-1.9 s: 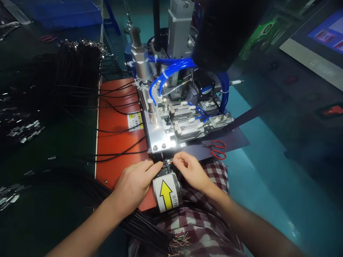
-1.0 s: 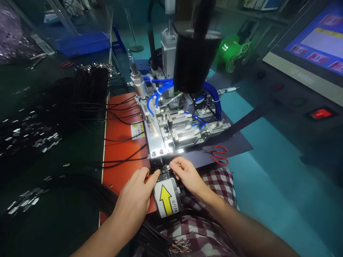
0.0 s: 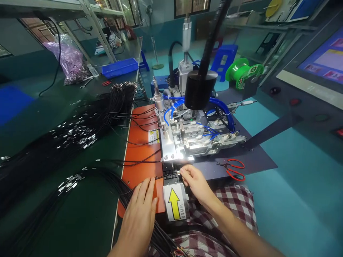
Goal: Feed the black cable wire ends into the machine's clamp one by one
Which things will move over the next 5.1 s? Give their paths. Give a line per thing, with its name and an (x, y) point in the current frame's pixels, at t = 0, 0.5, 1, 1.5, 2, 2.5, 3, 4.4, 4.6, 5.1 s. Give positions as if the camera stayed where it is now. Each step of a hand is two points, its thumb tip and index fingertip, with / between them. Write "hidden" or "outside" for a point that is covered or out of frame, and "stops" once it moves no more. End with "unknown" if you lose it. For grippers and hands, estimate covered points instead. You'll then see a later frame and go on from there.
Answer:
black cable with stripped wire ends: (128, 184) (133, 169) stops
black cable with stripped wire ends: hidden hidden hidden (125, 187) (129, 182) (134, 184) (132, 187) (132, 182) stops
left hand: (153, 198)/(156, 178) (148, 194)/(153, 178) (150, 177)/(153, 164) (147, 216)/(152, 229) (159, 194)/(162, 195) (181, 191)/(185, 197) (176, 188)/(181, 202) (178, 196)/(177, 213) (176, 188)/(179, 196) (177, 184)/(176, 188)
right hand: (180, 168)/(182, 175) (191, 166)/(187, 174) (196, 174)/(198, 184) (200, 177)/(204, 188) (188, 190)/(188, 199) (193, 182)/(192, 191) (180, 184)/(183, 187) (183, 187)/(183, 194) (182, 184)/(184, 191) (177, 189)/(180, 195)

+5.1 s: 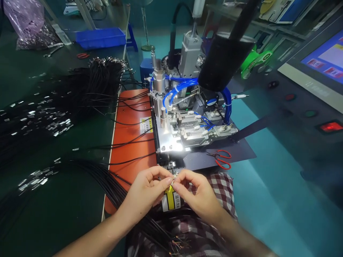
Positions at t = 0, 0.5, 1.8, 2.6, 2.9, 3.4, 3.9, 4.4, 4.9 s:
right hand: (174, 182)/(177, 189) (176, 176)/(179, 181) (175, 178)/(176, 181) stops

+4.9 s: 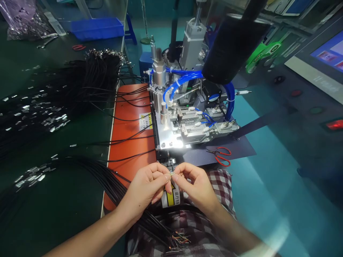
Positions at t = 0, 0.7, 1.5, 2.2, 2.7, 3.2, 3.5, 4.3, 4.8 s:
black cable with stripped wire ends: (120, 176) (120, 176) (121, 175) (121, 175) (120, 176) (122, 172) (124, 159) (127, 156) (128, 156)
left hand: (172, 173)/(171, 178) (172, 172)/(170, 177) (173, 172)/(171, 178) (173, 172)/(169, 177) (173, 173)/(169, 178) (174, 175)/(172, 177) (165, 165)/(172, 166) (165, 166)/(174, 161) (165, 166)/(174, 161)
right hand: (172, 174)/(175, 178) (173, 175)/(175, 179) (172, 175)/(175, 178) (173, 176)/(175, 179) (175, 174)/(174, 179) (175, 173)/(178, 181) (178, 160)/(180, 166) (178, 157)/(179, 162) (178, 157)/(180, 162)

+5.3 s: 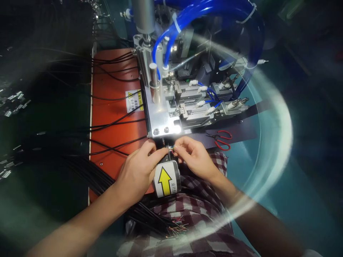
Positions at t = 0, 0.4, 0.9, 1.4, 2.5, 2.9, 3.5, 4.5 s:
black cable with stripped wire ends: (108, 148) (108, 148) (107, 149) (103, 149) (73, 153) (78, 155) (89, 154) (88, 153)
right hand: (174, 147)/(176, 152) (175, 147)/(176, 152) (175, 147)/(176, 152) (175, 146)/(177, 151) (167, 147)/(166, 149) (171, 146)/(171, 150) (178, 142)/(176, 147) (176, 149)/(175, 155)

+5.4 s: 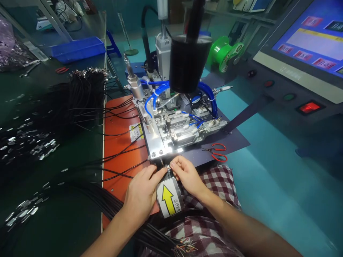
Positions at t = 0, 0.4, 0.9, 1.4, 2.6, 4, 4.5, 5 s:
black cable with stripped wire ends: (116, 173) (117, 173) (115, 177) (118, 160) stops
left hand: (155, 178)/(166, 169) (157, 178)/(166, 170) (131, 199)/(145, 177) (135, 184)/(141, 167) (176, 202)/(181, 195) (174, 186)/(176, 193) (174, 187)/(175, 193) (174, 185)/(173, 191)
right hand: (170, 161)/(175, 169) (169, 162)/(174, 169) (170, 161)/(173, 169) (184, 164)/(186, 172) (184, 187)/(187, 195) (184, 183)/(178, 175) (188, 181)/(183, 175) (187, 193)/(178, 179)

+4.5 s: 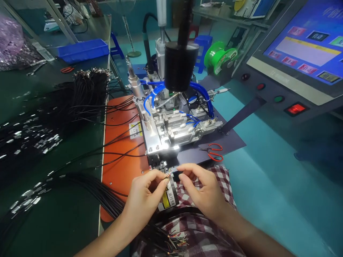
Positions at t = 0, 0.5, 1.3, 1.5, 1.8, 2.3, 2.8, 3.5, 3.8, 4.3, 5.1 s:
left hand: (169, 181)/(169, 187) (168, 178)/(167, 185) (173, 181)/(169, 177) (173, 179)/(172, 179) (169, 175)/(167, 181) (167, 174)/(167, 176) (167, 175)/(164, 182) (168, 176)/(167, 179) (169, 178)/(167, 181) (169, 176)/(167, 179) (167, 178)/(161, 180)
right hand: (181, 176)/(177, 170) (180, 187)/(173, 174) (171, 182)/(172, 190) (171, 185)/(174, 195) (171, 184)/(174, 194) (172, 180)/(174, 191) (169, 181)/(171, 191) (173, 173)/(172, 177) (171, 172)/(170, 175) (171, 172)/(174, 178) (177, 168)/(177, 176)

